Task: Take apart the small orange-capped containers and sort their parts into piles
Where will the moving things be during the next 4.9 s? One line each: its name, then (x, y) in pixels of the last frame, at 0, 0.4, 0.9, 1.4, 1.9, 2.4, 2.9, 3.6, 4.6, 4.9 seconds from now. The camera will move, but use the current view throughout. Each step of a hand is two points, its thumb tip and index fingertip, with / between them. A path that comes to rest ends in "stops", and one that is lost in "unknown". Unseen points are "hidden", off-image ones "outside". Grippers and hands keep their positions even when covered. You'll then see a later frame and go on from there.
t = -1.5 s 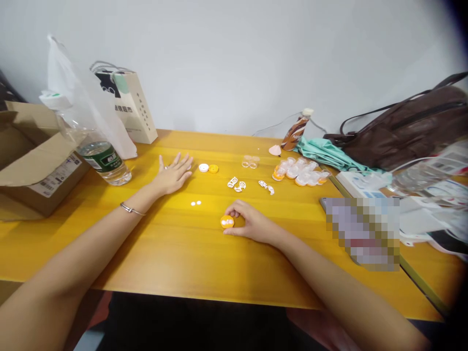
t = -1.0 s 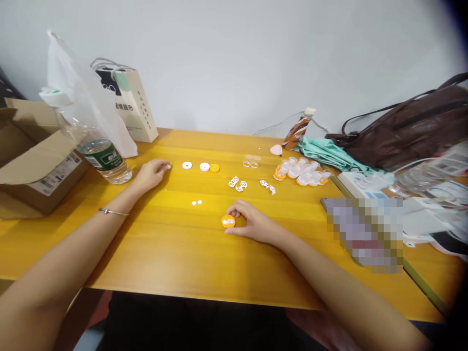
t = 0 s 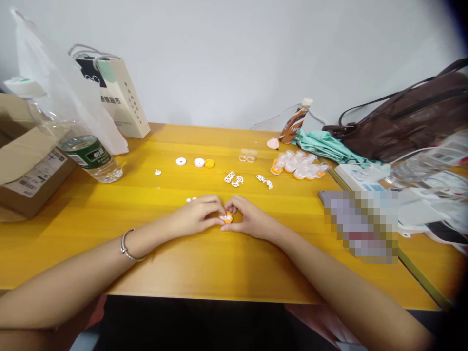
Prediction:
left hand: (224, 222)/(227, 219) (224, 220)/(223, 219) (222, 220)/(217, 221) (200, 197)/(200, 199) (196, 196)/(196, 197) (227, 218)/(228, 218) (224, 220)/(223, 217) (200, 200)/(201, 196) (218, 218)/(218, 217) (218, 216)/(218, 216)

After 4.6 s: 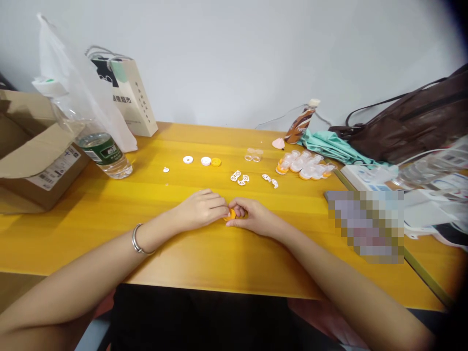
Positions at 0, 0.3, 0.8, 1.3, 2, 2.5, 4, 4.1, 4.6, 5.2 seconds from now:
orange round cap: (230, 214) (231, 215) (231, 214) (231, 214) (227, 215) (228, 215) (229, 216) (227, 212) (176, 157) (177, 159)
tiny clear retaining ring: hidden hidden hidden hidden (225, 201) (167, 181) stops
left hand: (226, 214)/(225, 214) (225, 213)/(225, 213) (225, 215)/(226, 215) (225, 215)/(227, 215) (224, 202)/(222, 203) (171, 181)/(170, 181) (230, 225)/(233, 213) (228, 218)/(230, 207) (179, 160)/(175, 155) (170, 169)/(170, 170)
right hand: (227, 225)/(230, 216) (226, 225)/(230, 216) (225, 224)/(229, 215) (226, 224)/(230, 215) (226, 224)/(227, 215) (227, 224)/(228, 215) (227, 230)/(231, 206) stops

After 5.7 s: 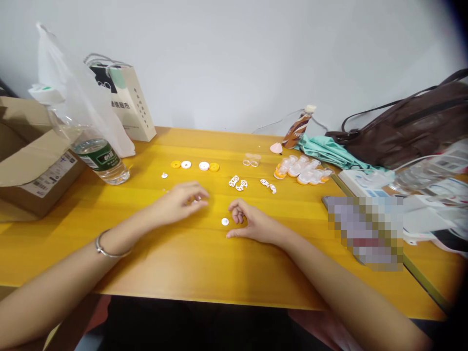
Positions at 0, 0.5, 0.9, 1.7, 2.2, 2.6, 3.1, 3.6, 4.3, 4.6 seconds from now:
white disc with peg: (225, 221) (194, 182) (159, 177) hidden hidden (159, 176) stops
orange and white container base: (279, 175) (279, 175) (279, 175) (279, 175) (279, 175) (279, 175) (281, 174) (262, 219) (235, 230) (228, 223)
clear plastic dome cover: hidden hidden hidden hidden hidden hidden hidden hidden (246, 219) (237, 212)
left hand: (204, 201)/(207, 198) (192, 185)/(193, 186) (161, 176)/(159, 176) (166, 191)/(168, 192) (169, 195)/(169, 197) (169, 197)/(169, 199) (178, 184)/(174, 186) (203, 202)/(197, 205) (244, 237)/(237, 227) (242, 227)/(240, 226)
right hand: (227, 237)/(230, 214) (228, 236)/(231, 215) (228, 235)/(231, 215) (228, 234)/(231, 216) (228, 234)/(231, 217) (242, 205)/(243, 200) (279, 173)/(283, 164) (255, 211)/(265, 209) (230, 213)/(238, 216) (252, 199)/(244, 208)

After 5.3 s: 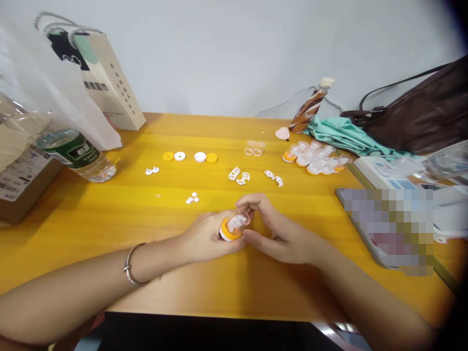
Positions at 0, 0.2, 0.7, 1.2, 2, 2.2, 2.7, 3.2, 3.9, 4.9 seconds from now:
orange and white container base: (230, 230) (229, 233) (228, 230) (226, 230) (228, 226) (228, 226) (228, 227) (226, 221) (229, 231) (231, 229)
clear plastic dome cover: (241, 220) (243, 224) (241, 224) (241, 221) (272, 159) (269, 148) (258, 145) stops
white patterned figure plate: (237, 222) (240, 224) (237, 224) (237, 222) (236, 219) (237, 220) (237, 221) (233, 214) (284, 182) (242, 209)
left hand: (244, 241)/(237, 234) (242, 240)/(238, 229) (239, 235)/(234, 228) (238, 236)/(235, 227) (242, 232)/(232, 227) (242, 233)/(231, 228) (243, 235)/(232, 228) (244, 229)/(231, 223) (243, 240)/(234, 236) (241, 231)/(240, 207)
right hand: (240, 232)/(236, 213) (235, 234)/(236, 219) (238, 232)/(240, 217) (233, 233)/(235, 219) (272, 159)/(275, 153) (268, 155)/(269, 145) (251, 152)/(253, 143) (248, 169)/(248, 164) (279, 181)/(274, 184) (247, 211)/(241, 201)

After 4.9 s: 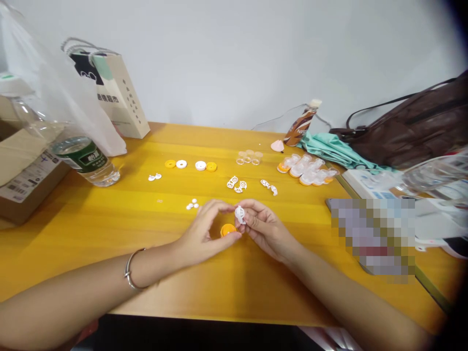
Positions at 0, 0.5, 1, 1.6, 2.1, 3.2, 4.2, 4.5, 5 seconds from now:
white patterned figure plate: (240, 214) (231, 218) (233, 222) (235, 220) (236, 214) (235, 215) (249, 197) stops
white patterned figure plate: hidden hidden hidden hidden (230, 212) (226, 208) (222, 202) (222, 204) (229, 210)
left hand: (238, 235)/(238, 213) (232, 224)/(237, 212) (231, 224)/(240, 217) (232, 223)/(239, 217) (229, 218)/(233, 208) (231, 212)/(228, 207) (224, 204)/(224, 197) (223, 205)/(230, 199) (231, 218)/(231, 208)
right hand: (244, 217)/(238, 207) (235, 217)/(230, 214) (235, 218)/(227, 217) (235, 218)/(228, 218) (237, 209)/(234, 213) (242, 218)/(234, 220) (247, 185)/(245, 182) (228, 215)/(226, 210) (231, 217)/(225, 214)

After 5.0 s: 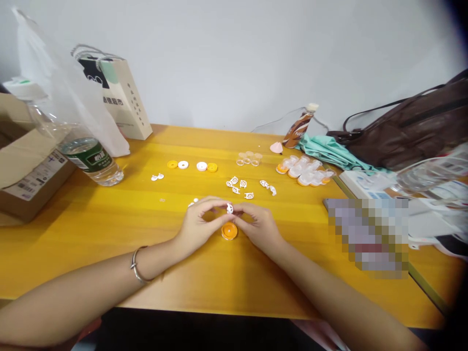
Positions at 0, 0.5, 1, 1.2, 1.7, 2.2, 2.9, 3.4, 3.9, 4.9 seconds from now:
white patterned figure plate: (230, 209) (233, 213) (234, 212) (234, 211) (232, 211) (234, 213) (233, 205) (234, 206) (233, 205) (242, 194)
small white connector piece: hidden hidden hidden hidden hidden hidden (228, 210) (226, 210) (223, 207) (214, 191)
left hand: (231, 215)/(232, 206) (227, 219)/(238, 210) (226, 216)/(235, 209) (226, 214)/(234, 207) (219, 211)/(227, 210) (221, 214)/(229, 213) (228, 207)/(227, 212) (230, 206)/(227, 212) (227, 205)/(224, 212) (214, 194)/(214, 199)
right hand: (231, 215)/(226, 212) (233, 213)/(226, 210) (231, 212)/(228, 209) (232, 211)/(227, 208) (236, 210)/(227, 207) (238, 209)/(230, 207) (235, 217)/(235, 216) (240, 219)/(230, 218) (242, 217)/(229, 216) (245, 199)/(241, 199)

